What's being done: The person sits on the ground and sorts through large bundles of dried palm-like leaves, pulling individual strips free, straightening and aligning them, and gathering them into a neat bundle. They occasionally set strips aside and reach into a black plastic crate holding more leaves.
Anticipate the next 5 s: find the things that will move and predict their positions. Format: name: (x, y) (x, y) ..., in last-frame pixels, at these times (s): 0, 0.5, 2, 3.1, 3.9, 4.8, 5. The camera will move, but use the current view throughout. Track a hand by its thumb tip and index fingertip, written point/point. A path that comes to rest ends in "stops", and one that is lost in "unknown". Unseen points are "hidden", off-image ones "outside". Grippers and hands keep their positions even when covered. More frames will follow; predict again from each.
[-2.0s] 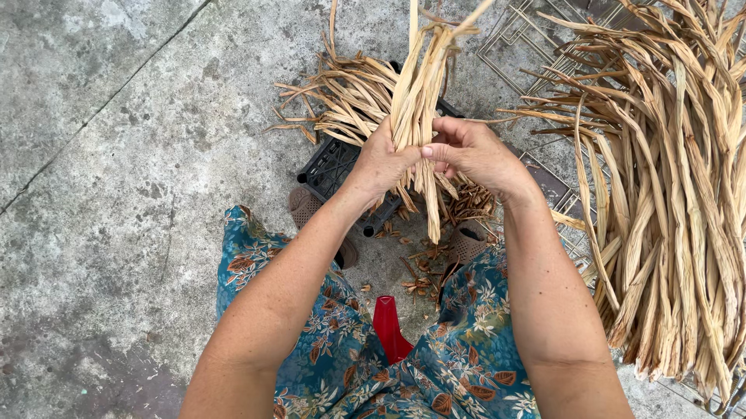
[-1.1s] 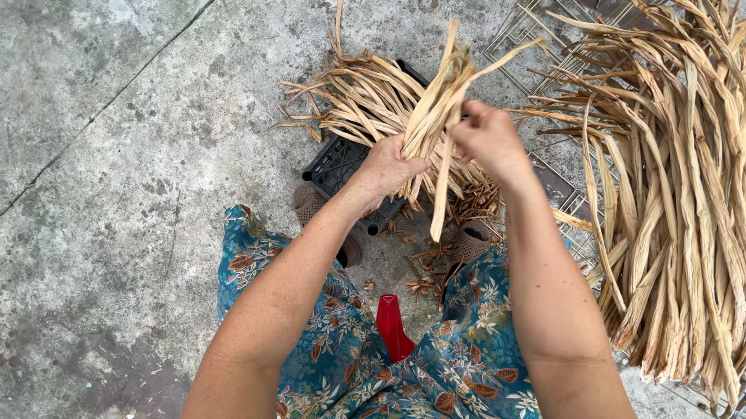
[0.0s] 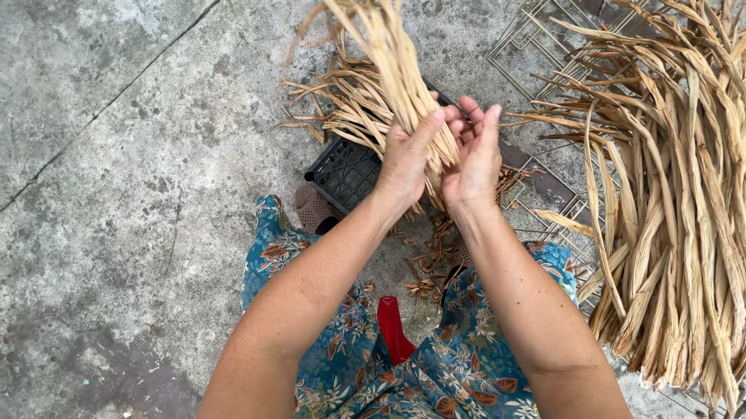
bundle of dried leaf strips: (402, 81) (384, 84) outside (745, 214) hidden hidden hidden
bundle of dried leaf strips: hidden hidden hidden hidden (383, 94) (366, 77) (371, 54)
left hand: (437, 110)/(432, 90) (436, 108)/(426, 95) outside (625, 202)/(639, 169) (336, 58)/(359, 50) (321, 60)/(343, 54) (335, 58)/(356, 54)
right hand: (499, 113)/(461, 104) (480, 122)/(447, 119) (737, 318)/outside (665, 302)/outside (428, 145)/(456, 120) (428, 123)/(437, 114) (439, 102)/(446, 96)

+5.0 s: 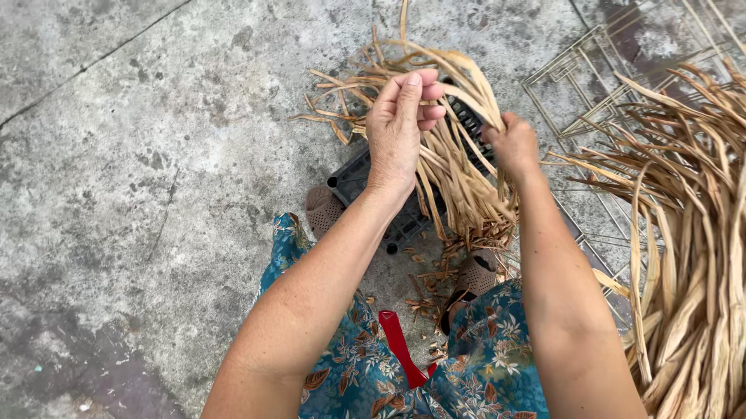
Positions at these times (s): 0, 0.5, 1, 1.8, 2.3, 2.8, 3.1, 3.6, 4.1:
bundle of dried leaf strips: (478, 93) (476, 155) (436, 141) (421, 120) (430, 130) (473, 123) (508, 140) (499, 148) (464, 149)
left hand: (417, 80)/(437, 78) (495, 131)/(496, 133) (450, 83)/(451, 82) (430, 77)/(424, 48) (419, 83)/(416, 31) (472, 134)/(492, 73) (499, 150)/(521, 88) (504, 139)/(492, 127) (449, 80)/(452, 77)
right hand: (484, 129)/(491, 124) (460, 204)/(471, 189) (552, 180)/(509, 174) (491, 187)/(498, 173) (494, 196)/(489, 179) (496, 188)/(480, 184) (491, 184)/(478, 180) (487, 191)/(478, 185) (451, 211)/(444, 212)

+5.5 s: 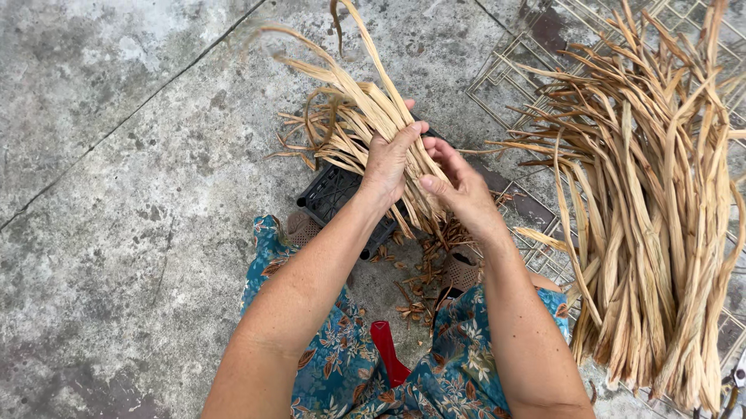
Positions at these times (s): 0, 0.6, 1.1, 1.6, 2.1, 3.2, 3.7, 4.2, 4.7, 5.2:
bundle of dried leaf strips: (390, 126) (452, 148) (683, 205) (673, 218) hidden hidden hidden hidden hidden hidden
bundle of dried leaf strips: hidden hidden hidden hidden hidden hidden hidden (401, 138) (458, 90) (388, 94)
left hand: (416, 125)/(411, 104) (447, 74)/(448, 57) (739, 176)/(707, 91) (670, 294)/(680, 263) (654, 292)/(689, 269) (352, 418)/(374, 396) (317, 107)/(328, 100) (326, 99)/(337, 94) (436, 147)/(420, 141) (412, 102)/(411, 96)
right hand: (425, 175)/(441, 135) (528, 285)/(548, 237) (673, 326)/(720, 305) (616, 312)/(694, 298) (637, 327)/(723, 302) (414, 187)/(424, 175) (399, 191)/(421, 159) (405, 164)/(418, 158) (448, 129)/(463, 124) (404, 165)/(410, 152)

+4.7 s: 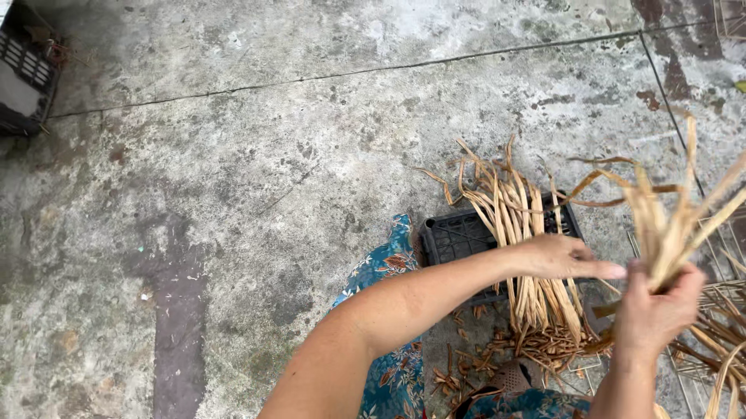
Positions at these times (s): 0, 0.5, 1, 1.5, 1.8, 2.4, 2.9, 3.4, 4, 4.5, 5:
bundle of dried leaf strips: (664, 239) (595, 200) (538, 184) (545, 192) (551, 196) (538, 247) outside outside hidden hidden hidden
left hand: (612, 274)/(588, 254) (631, 226)/(628, 219) (570, 166)/(555, 157) (596, 193)/(584, 176) (598, 200)/(590, 186) (547, 159)/(544, 174) outside outside (674, 396)/(739, 366) (563, 190)/(573, 173) (568, 193)/(576, 177)
right hand: (635, 266)/(654, 272) (571, 269)/(581, 260) (654, 280)/(607, 256) (653, 280)/(603, 247) (601, 264)/(612, 241) (583, 388)/(609, 368) outside outside outside (629, 334)/(660, 318) (537, 264)/(579, 262)

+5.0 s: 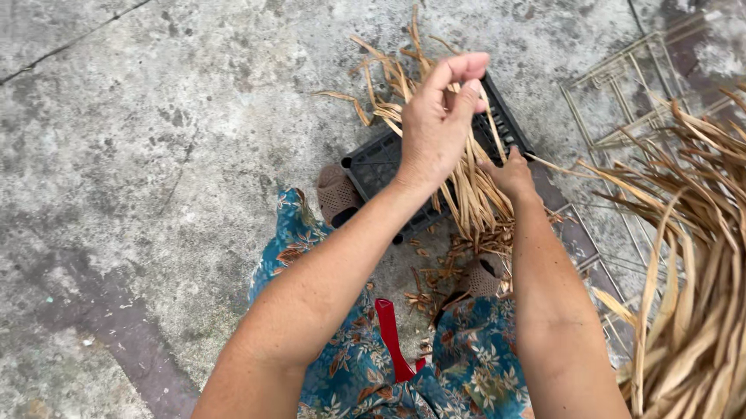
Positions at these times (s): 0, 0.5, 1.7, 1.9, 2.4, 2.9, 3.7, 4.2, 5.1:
bundle of dried leaf strips: hidden (465, 141) (534, 159) (524, 154) (489, 156) (525, 153) (480, 155) (543, 195) outside
left hand: (476, 87)/(480, 60) (471, 84)/(478, 59) (560, 188)/(549, 177) (551, 175)/(544, 162) (503, 97)/(507, 97) (534, 177)/(528, 162) (519, 114)/(515, 110) (566, 56)/(573, 36) outside
right hand: (473, 160)/(516, 140) (461, 166)/(473, 160) (567, 186)/(548, 163) (520, 202)/(522, 175) (472, 220)/(469, 207) (511, 176)/(503, 169) (464, 244)/(463, 235) (594, 386)/(613, 366) outside

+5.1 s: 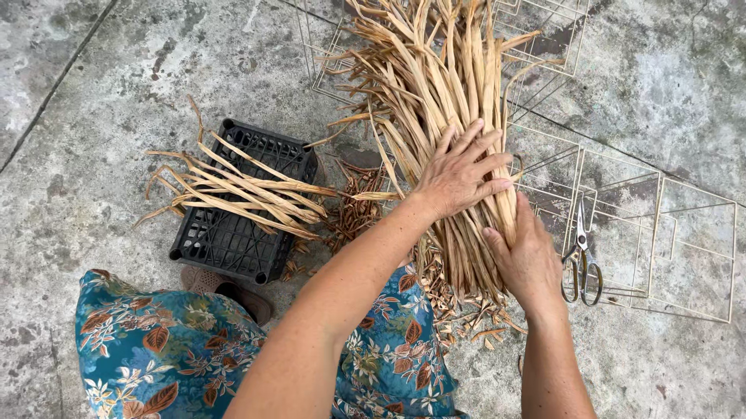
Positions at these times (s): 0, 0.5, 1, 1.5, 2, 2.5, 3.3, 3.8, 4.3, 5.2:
small bunch of dried leaf strips: hidden hidden hidden hidden (267, 197) (254, 133) (202, 126) (202, 125) (196, 124) (80, 146)
left hand: (510, 187)/(510, 156) (412, 176)/(408, 133) (159, 138)/(154, 122) (156, 128)/(155, 113) (143, 135)/(144, 122) (179, 134)/(185, 125) (225, 140)/(232, 123) (212, 128)/(239, 127) (205, 127)/(227, 117) (68, 128)/(100, 116)
right hand: (487, 231)/(527, 193) (509, 221)/(549, 181) (388, 163)/(398, 127) (287, 198)/(294, 176) (274, 214)/(284, 186) (264, 150)/(264, 146) (249, 118)/(241, 124) (217, 156)/(217, 141) (231, 142)/(228, 151) (281, 195)/(290, 185)

